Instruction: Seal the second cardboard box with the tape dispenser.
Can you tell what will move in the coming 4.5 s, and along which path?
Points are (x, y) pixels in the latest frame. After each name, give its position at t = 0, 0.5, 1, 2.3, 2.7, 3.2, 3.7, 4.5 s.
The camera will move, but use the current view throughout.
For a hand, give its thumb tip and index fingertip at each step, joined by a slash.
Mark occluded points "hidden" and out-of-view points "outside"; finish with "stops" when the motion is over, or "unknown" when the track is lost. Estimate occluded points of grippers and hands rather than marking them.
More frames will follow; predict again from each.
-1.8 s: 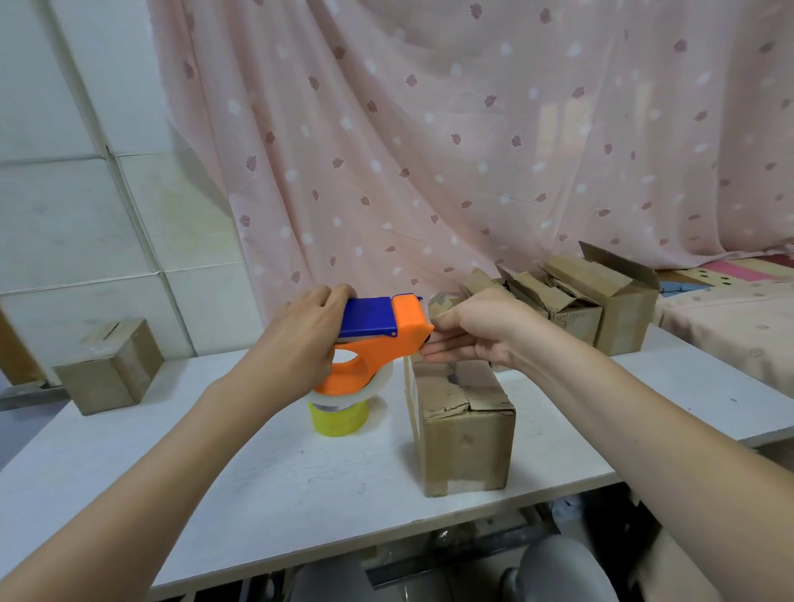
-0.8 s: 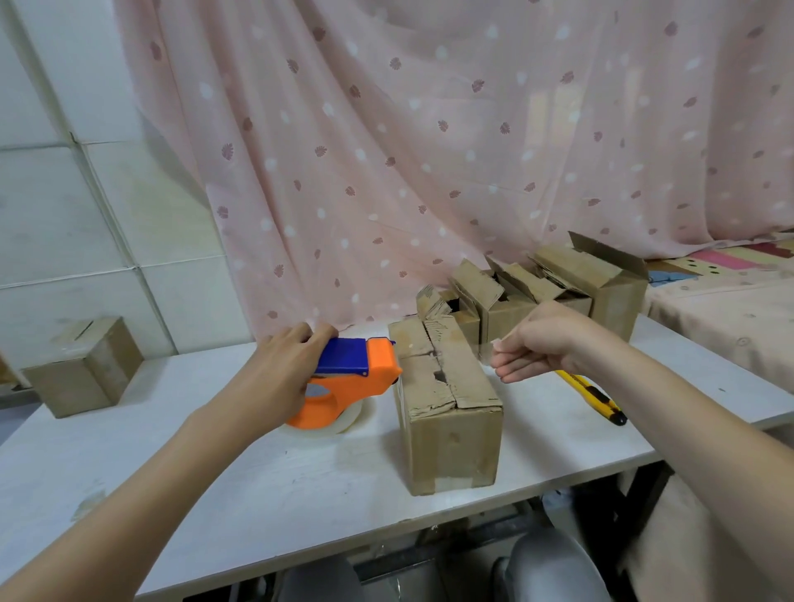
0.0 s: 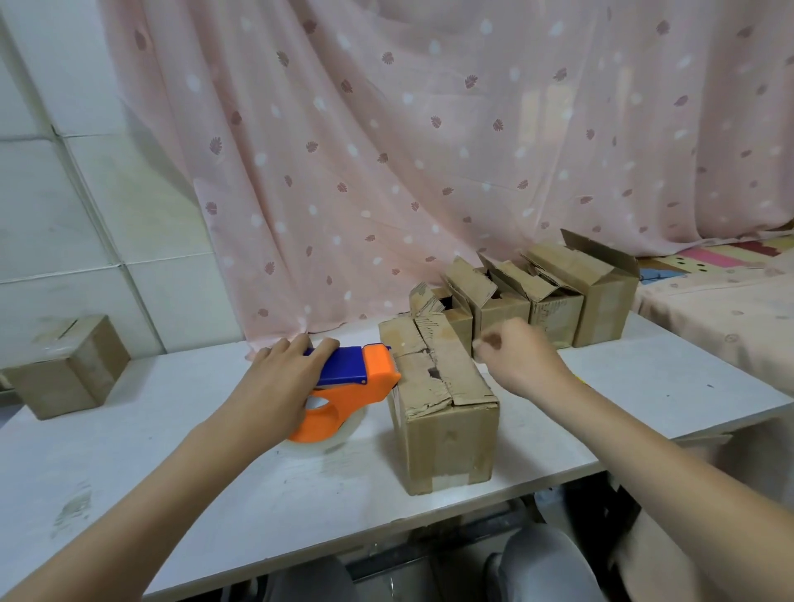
orange and blue tape dispenser: (339, 391) (339, 396) (310, 425) (326, 394) (315, 400) (333, 417) (342, 414) (305, 428)
left hand: (310, 390)/(334, 346) (311, 413)/(351, 338) (272, 457)/(321, 370) (293, 414)/(338, 345) (275, 418)/(326, 350) (292, 453)/(341, 366) (317, 415)/(362, 352) (265, 464)/(311, 381)
right hand: (475, 338)/(483, 356) (411, 378)/(414, 349) (415, 372)/(420, 370) (408, 356)/(444, 353) (447, 355)/(467, 373) (467, 369)/(484, 391) (391, 410)/(398, 370) (404, 397)/(403, 373)

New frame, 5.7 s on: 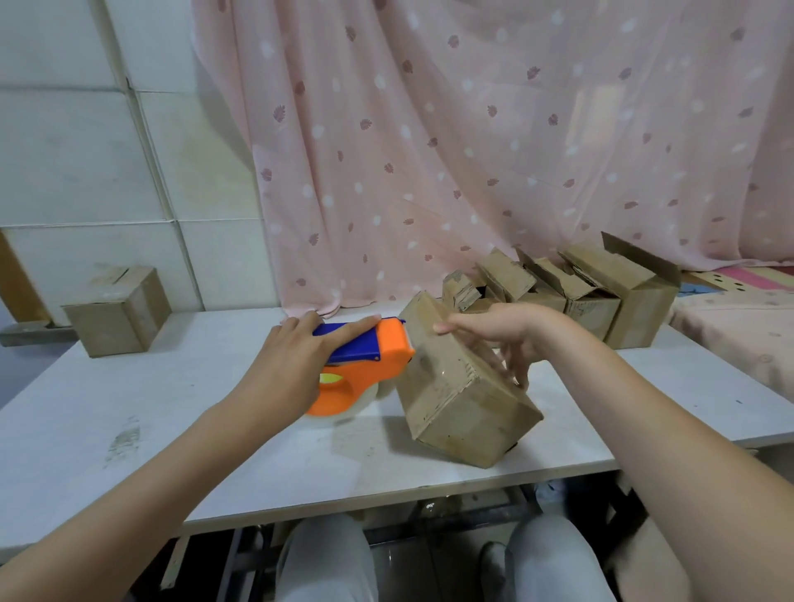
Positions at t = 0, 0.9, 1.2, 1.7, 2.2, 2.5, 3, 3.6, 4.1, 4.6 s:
orange and blue tape dispenser: (352, 364) (359, 379) (373, 368) (377, 371) (373, 382) (367, 382) (364, 379) (346, 393) (347, 389) (349, 388)
left hand: (316, 374)/(367, 309) (313, 397)/(371, 330) (332, 375)/(388, 323) (340, 378)/(400, 323) (366, 402)/(387, 329) (351, 403)/(386, 331) (339, 397)/(386, 331) (324, 401)/(378, 347) (329, 397)/(380, 338) (328, 393)/(378, 335)
right hand: (431, 334)/(469, 346) (471, 321)/(467, 358) (488, 332)/(481, 363) (427, 360)/(435, 354) (421, 369)/(435, 324) (422, 366)/(436, 324) (434, 357)/(436, 326) (420, 332)/(444, 319) (429, 344)/(462, 334) (464, 335)/(490, 352)

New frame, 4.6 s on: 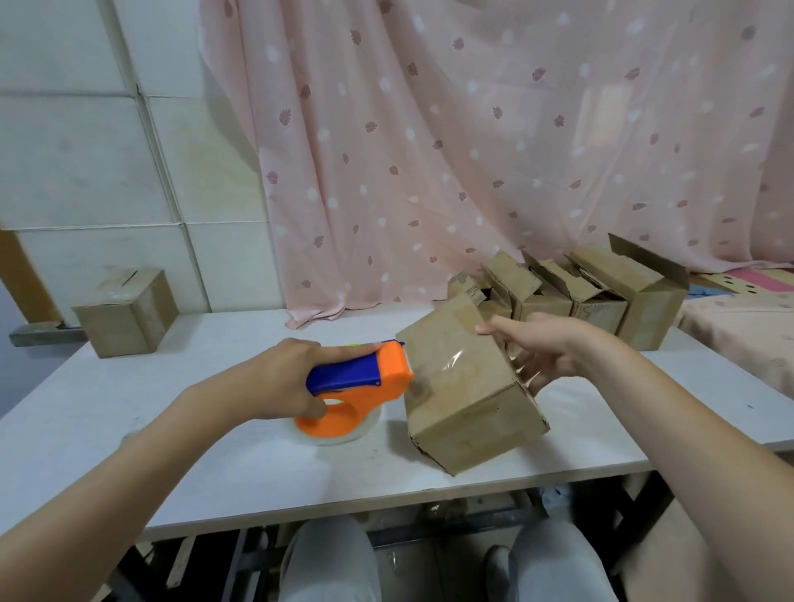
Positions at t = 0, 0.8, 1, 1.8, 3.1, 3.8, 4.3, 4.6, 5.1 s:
orange and blue tape dispenser: (352, 390) (391, 382) (392, 382) (339, 400) (343, 399) (367, 383) (372, 375) (372, 373) (346, 384)
closed brown cardboard box: (470, 385) (483, 397) (485, 398) (478, 399) (475, 394) (474, 384) (464, 390) (460, 392) (459, 393)
left hand: (331, 395)/(381, 337) (372, 382)/(426, 327) (373, 383)/(428, 327) (320, 401)/(374, 347) (322, 397)/(376, 343) (346, 393)/(391, 329) (348, 384)/(398, 323) (349, 380)/(400, 321) (325, 389)/(371, 330)
right hand: (468, 338)/(495, 354) (510, 348)/(517, 364) (475, 356)/(470, 349) (468, 378)/(462, 353) (434, 359)/(462, 359) (468, 339)/(473, 351) (475, 340)/(473, 362) (425, 373)/(429, 335) (433, 370)/(433, 337)

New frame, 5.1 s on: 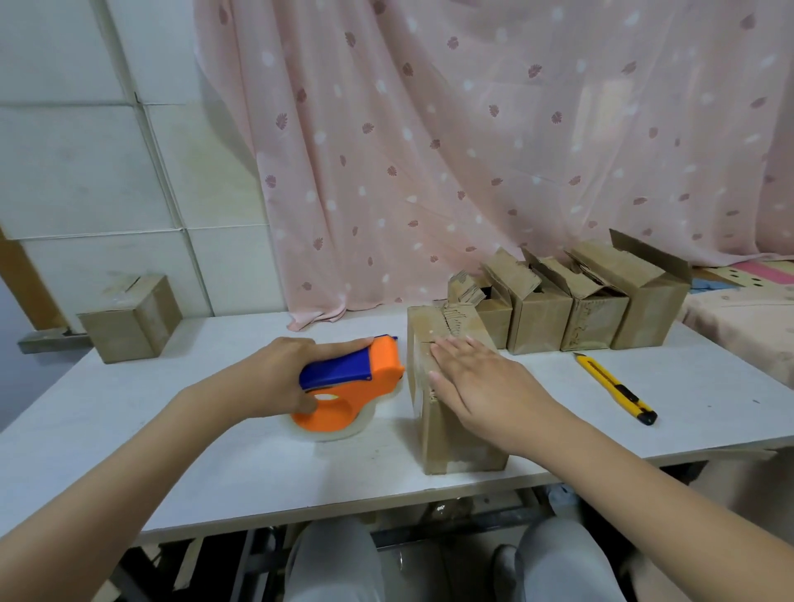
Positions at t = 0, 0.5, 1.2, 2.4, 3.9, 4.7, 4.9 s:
orange and blue tape dispenser: (345, 385) (329, 400) (339, 394) (356, 392) (329, 382) (333, 376) (339, 365)
closed brown cardboard box: (458, 392) (459, 392) (466, 388) (461, 392) (459, 385) (457, 382) (454, 373)
left hand: (325, 390)/(369, 331) (312, 399)/(361, 347) (320, 399)/(367, 343) (336, 394)/(384, 343) (315, 382)/(364, 336) (314, 378)/(364, 331) (320, 376)/(365, 323)
right hand: (431, 370)/(432, 337) (418, 339)/(439, 344) (427, 341)/(457, 327) (487, 356)/(487, 368) (389, 352)/(455, 331) (401, 352)/(436, 365) (413, 343)/(443, 352)

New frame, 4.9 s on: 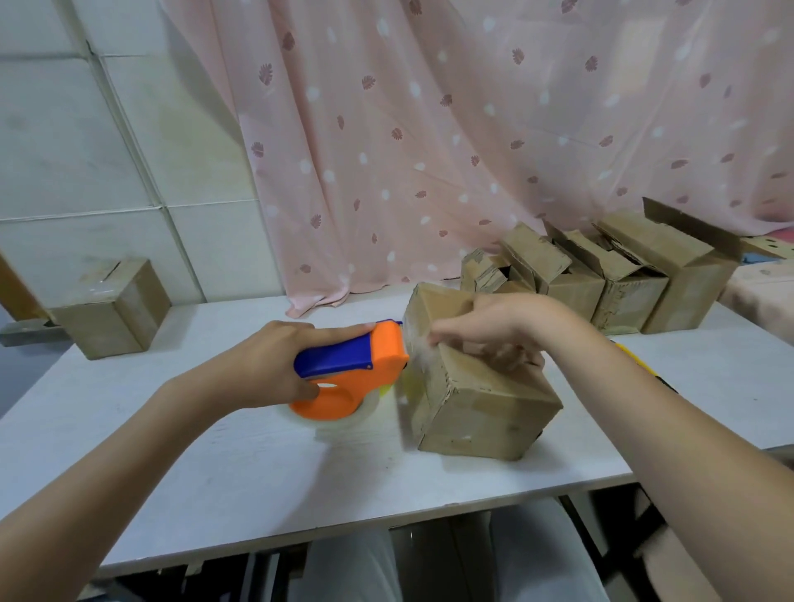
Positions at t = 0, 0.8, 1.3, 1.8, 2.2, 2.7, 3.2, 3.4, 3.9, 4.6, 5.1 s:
orange and blue tape dispenser: (346, 369) (366, 391) (372, 386) (371, 384) (334, 401) (343, 406) (349, 389) (345, 397) (355, 408) (356, 400) (320, 412)
closed brown cardboard box: (478, 375) (487, 384) (481, 392) (478, 395) (478, 396) (480, 392) (479, 390) (485, 383) (493, 392) (491, 395) (486, 396)
left hand: (325, 380)/(375, 322) (343, 406)/(388, 336) (349, 400)/(393, 330) (351, 400)/(390, 327) (316, 411)/(361, 346) (328, 406)/(372, 349) (328, 401)/(375, 330) (327, 402)/(372, 338) (340, 402)/(392, 347) (334, 403)/(388, 342) (307, 406)/(358, 347)
right hand: (430, 342)/(464, 350) (494, 332)/(479, 341) (502, 342)/(484, 365) (452, 356)/(444, 319) (453, 359)/(448, 334) (413, 350)/(459, 296) (445, 348)/(475, 329) (476, 338)/(491, 335) (527, 354)/(508, 371) (457, 374)/(459, 334) (429, 343)/(459, 336)

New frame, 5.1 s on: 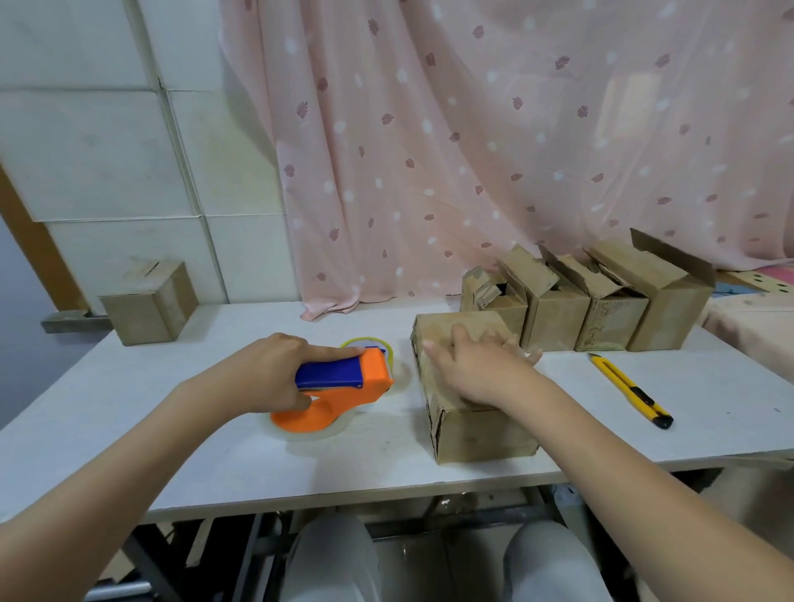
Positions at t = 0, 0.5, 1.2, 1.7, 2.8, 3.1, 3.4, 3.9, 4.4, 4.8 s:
orange and blue tape dispenser: (329, 391) (334, 392) (344, 384) (368, 381) (331, 388) (333, 388) (332, 388) (345, 383) (355, 385) (358, 385)
closed brown cardboard box: (475, 389) (477, 390) (486, 377) (472, 387) (470, 390) (468, 389) (465, 388) (474, 379) (464, 389) (463, 392)
left hand: (318, 386)/(366, 336) (319, 385)/(371, 338) (326, 391)/(370, 332) (348, 390)/(390, 332) (316, 388)/(360, 338) (320, 392)/(362, 341) (316, 389)/(362, 338) (327, 392)/(366, 334) (334, 388)/(382, 334) (337, 390)/(387, 335)
right hand: (426, 337)/(455, 337) (411, 369)/(469, 346) (465, 334)/(485, 339) (494, 342)/(469, 368) (438, 337)/(440, 346) (406, 348)/(454, 301) (427, 347)/(449, 324) (465, 328)/(482, 333) (490, 347)/(482, 365) (428, 373)/(429, 347)

